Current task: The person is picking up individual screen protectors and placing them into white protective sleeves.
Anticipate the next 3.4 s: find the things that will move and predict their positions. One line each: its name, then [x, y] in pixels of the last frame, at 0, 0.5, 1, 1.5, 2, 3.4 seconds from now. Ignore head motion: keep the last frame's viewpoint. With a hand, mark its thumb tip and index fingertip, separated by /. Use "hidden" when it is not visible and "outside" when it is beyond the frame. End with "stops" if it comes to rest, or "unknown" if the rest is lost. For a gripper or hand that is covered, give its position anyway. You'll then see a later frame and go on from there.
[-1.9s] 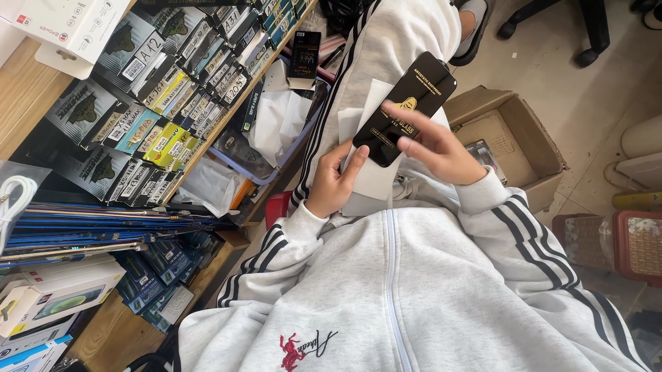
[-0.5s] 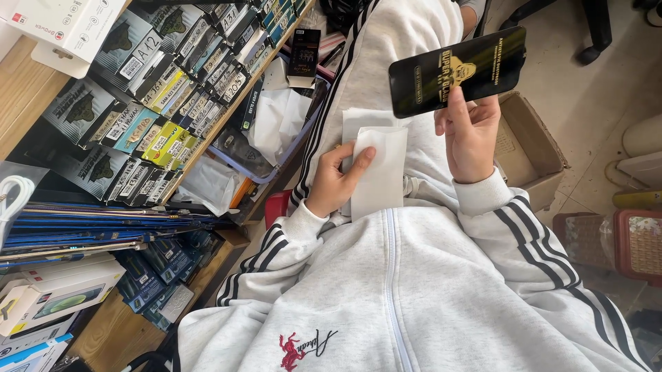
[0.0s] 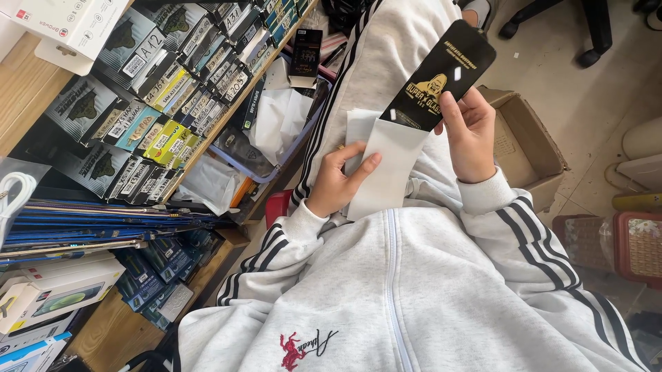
black screen protector with gold print: [437, 82] [412, 112] [393, 140] [400, 144] [526, 101] hidden
white protective sleeve: [385, 170] [384, 170] [386, 160] [401, 143] [526, 101] hidden
stack of white sleeved screen protectors: [359, 155] [359, 155] [358, 157] [364, 161] [370, 163] [364, 164]
left hand: [381, 157]/[382, 160] [377, 160]/[379, 156] [375, 157]/[379, 154] [379, 158]/[383, 156] [370, 153]/[386, 152] [360, 165]/[380, 153]
right hand: [442, 95]/[438, 100] [414, 122]/[450, 56] [411, 121]/[423, 77] [427, 110]/[430, 91] [564, 106]/[573, 97] [509, 121]/[509, 112]

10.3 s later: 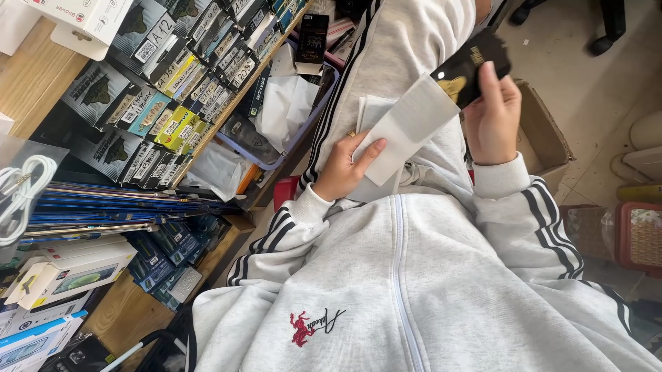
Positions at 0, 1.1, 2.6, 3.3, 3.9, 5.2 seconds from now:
black screen protector with gold print: [456, 85] [415, 93] [415, 97] [412, 95] [413, 93] [409, 89]
white protective sleeve: [405, 130] [386, 122] [387, 122] [385, 120] stops
left hand: [384, 147]/[388, 141] [376, 131]/[374, 151] [375, 135]/[373, 154] [370, 138]/[373, 146] [370, 138]/[374, 139] [370, 128]/[370, 147]
right hand: [491, 71]/[477, 76] [435, 87]/[448, 41] [439, 92]/[458, 44] [437, 96]/[456, 45] [412, 121]/[402, 88] [431, 107]/[419, 80]

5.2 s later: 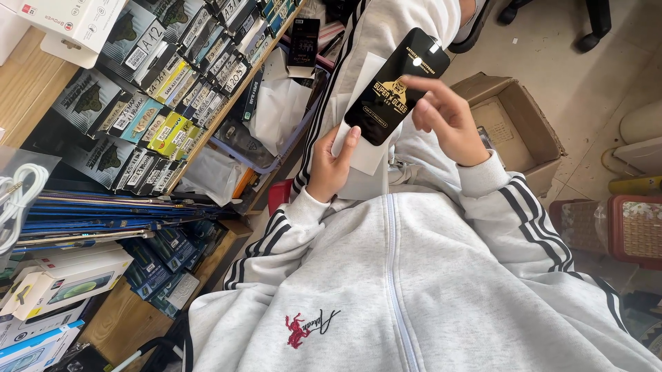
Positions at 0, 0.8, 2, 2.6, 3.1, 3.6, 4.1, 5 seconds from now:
black screen protector with gold print: [397, 88] [405, 94] [402, 89] [402, 89] [399, 83] [401, 88] [407, 92] [413, 89]
right hand: [420, 105]/[407, 79] [413, 105]/[414, 62] [386, 144]/[370, 110] [415, 105]/[432, 51] [392, 159]/[370, 144] [426, 93]/[445, 42] [383, 144]/[365, 116] [415, 97]/[417, 93]

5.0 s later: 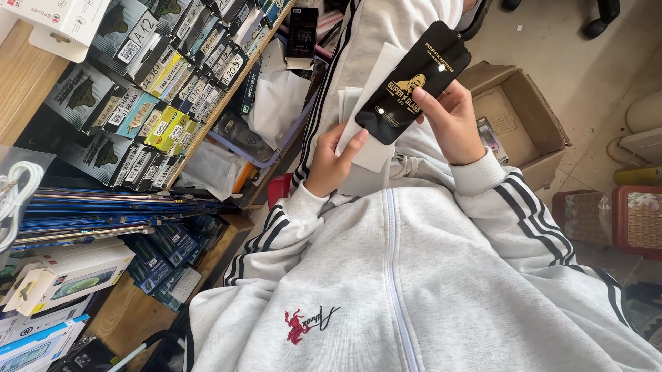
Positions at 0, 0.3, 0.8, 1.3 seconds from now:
black screen protector with gold print: [413, 83] [386, 119] [446, 52] [424, 62]
white protective sleeve: [378, 110] [371, 151] [376, 156] [375, 156]
right hand: [415, 92]/[417, 88] [387, 123]/[396, 125] [464, 65]/[450, 56] [431, 85]/[423, 65]

